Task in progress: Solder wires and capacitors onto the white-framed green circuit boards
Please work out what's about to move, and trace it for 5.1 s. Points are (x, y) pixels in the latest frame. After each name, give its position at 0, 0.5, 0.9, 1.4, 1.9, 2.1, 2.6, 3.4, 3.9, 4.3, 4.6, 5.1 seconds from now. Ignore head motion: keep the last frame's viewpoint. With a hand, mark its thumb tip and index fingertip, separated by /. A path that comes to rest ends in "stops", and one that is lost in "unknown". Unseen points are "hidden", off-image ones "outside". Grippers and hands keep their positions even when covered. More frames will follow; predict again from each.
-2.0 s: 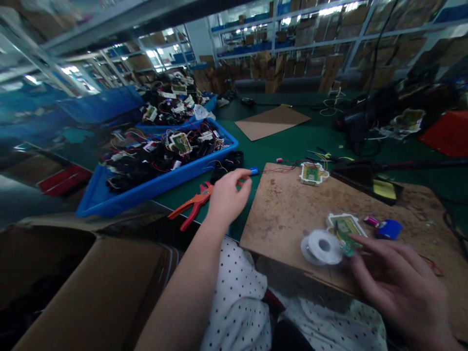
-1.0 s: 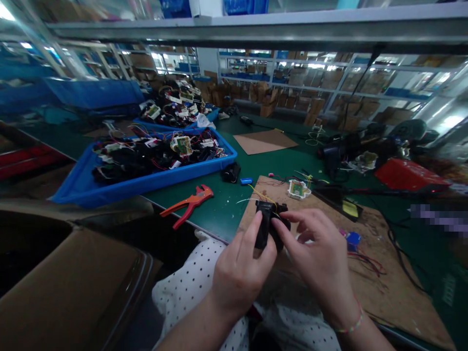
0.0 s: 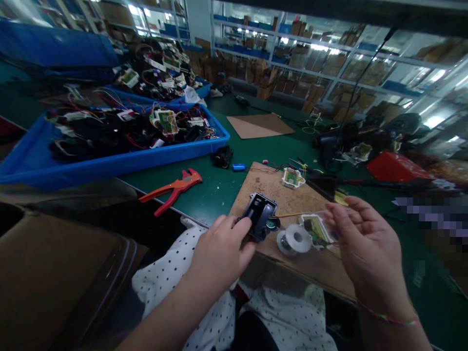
black plastic housing with wires: (259, 216) (246, 207) (259, 203) stops
small green circuit board: hidden hidden hidden hidden (324, 245) (314, 243) (297, 230) (294, 231) (295, 227) (294, 230) stops
left hand: (246, 238)/(246, 235) (234, 225)/(241, 212) (281, 225)/(287, 222) (288, 215)/(288, 213) (286, 237)/(296, 234) (289, 237)/(294, 231) (292, 230)/(295, 231) (288, 232)/(288, 234) (289, 233)/(289, 235) (289, 236)/(288, 239) stops
right hand: (335, 207)/(342, 200) (388, 228)/(403, 224) (386, 235)/(402, 235) (376, 237)/(388, 232) (333, 236)/(312, 230) (322, 236)/(310, 232) (304, 231)/(304, 230) (301, 235)/(306, 232) (300, 233)/(305, 232) (298, 232)/(305, 231) (310, 222)/(313, 220) unknown

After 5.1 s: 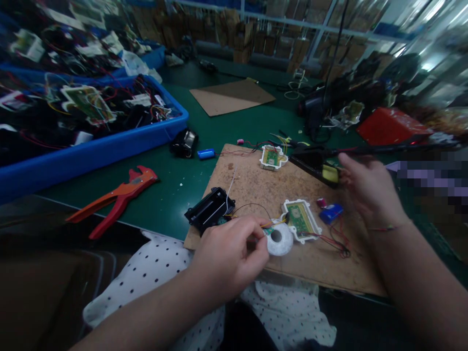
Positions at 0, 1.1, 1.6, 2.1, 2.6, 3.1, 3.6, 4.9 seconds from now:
black and red soldering iron: (380, 149) (381, 226) (362, 233) (344, 239) (343, 239) (355, 237) (319, 224) (313, 230)
left hand: (261, 242)/(259, 246) (260, 240)/(259, 244) (260, 242)/(260, 246) (258, 241)/(259, 247) (259, 241)/(260, 247) (259, 242)/(259, 247) (259, 241)/(259, 247) (264, 227)/(264, 224)

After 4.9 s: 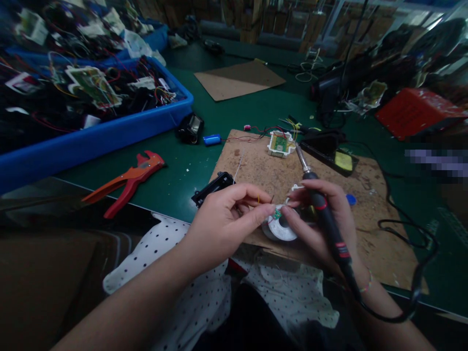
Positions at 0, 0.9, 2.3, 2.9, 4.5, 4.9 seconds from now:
black and red soldering iron: (325, 216) (322, 213) hidden (354, 221) hidden (362, 217)
left hand: (273, 210)/(273, 207) (265, 217)/(268, 221) (267, 222)/(265, 229) stops

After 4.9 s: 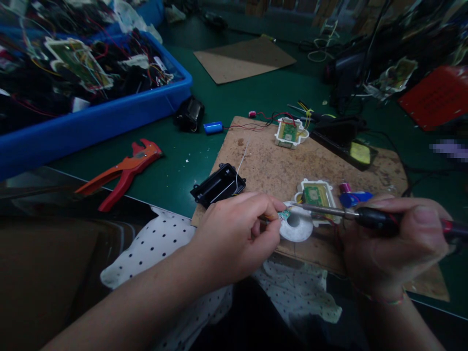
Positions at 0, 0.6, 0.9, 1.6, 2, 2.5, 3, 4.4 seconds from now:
black and red soldering iron: (391, 221) (334, 219) (339, 218) (339, 219) (341, 220) (342, 221) (338, 220) (398, 215)
left hand: (276, 222)/(272, 230) (275, 223)/(274, 229) (271, 214)/(274, 206) (281, 221)/(288, 212) (285, 216)/(289, 214) (288, 216)/(292, 218) (272, 217)/(277, 222) (275, 223)/(270, 232)
right hand: (406, 205)/(370, 215) (293, 216)/(307, 186) (293, 217)/(311, 184) (294, 217)/(311, 186) (294, 217)/(311, 185) (295, 217)/(311, 186) (294, 217)/(312, 185) (440, 209)/(391, 210)

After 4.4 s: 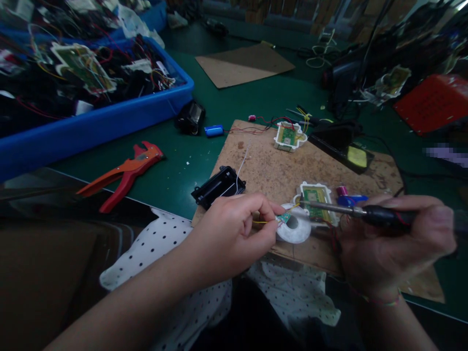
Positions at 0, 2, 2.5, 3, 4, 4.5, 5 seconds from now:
black and red soldering iron: (391, 217) hidden (332, 218) (336, 219) (337, 219) (337, 219) (398, 223)
left hand: (274, 224)/(269, 233) (272, 225)/(270, 234) (274, 226)/(271, 233) (248, 155)/(245, 144) (270, 217)/(271, 221) (275, 223)/(275, 228) (274, 226)/(272, 229)

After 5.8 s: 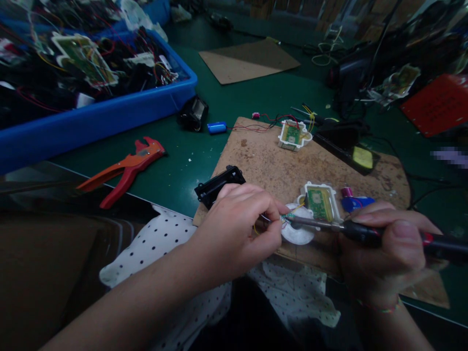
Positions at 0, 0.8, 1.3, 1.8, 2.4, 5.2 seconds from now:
black plastic housing with wires: (219, 183) (219, 183) (219, 183) (219, 183) (219, 183) outside
white-framed green circuit board: (321, 203) (321, 203) (321, 203) (321, 203) (321, 203) outside
black and red soldering iron: (384, 237) (390, 238) (401, 235) outside outside (459, 117)
left hand: (276, 224)/(276, 227) (278, 224)/(277, 227) (277, 224)/(277, 228) (276, 226)/(276, 229) (279, 225)/(276, 230) outside
right hand: (389, 222)/(362, 232) (420, 224)/(376, 232) (431, 227)/(390, 232) outside/(442, 212) (414, 108)/(399, 126) (360, 229)/(356, 219)

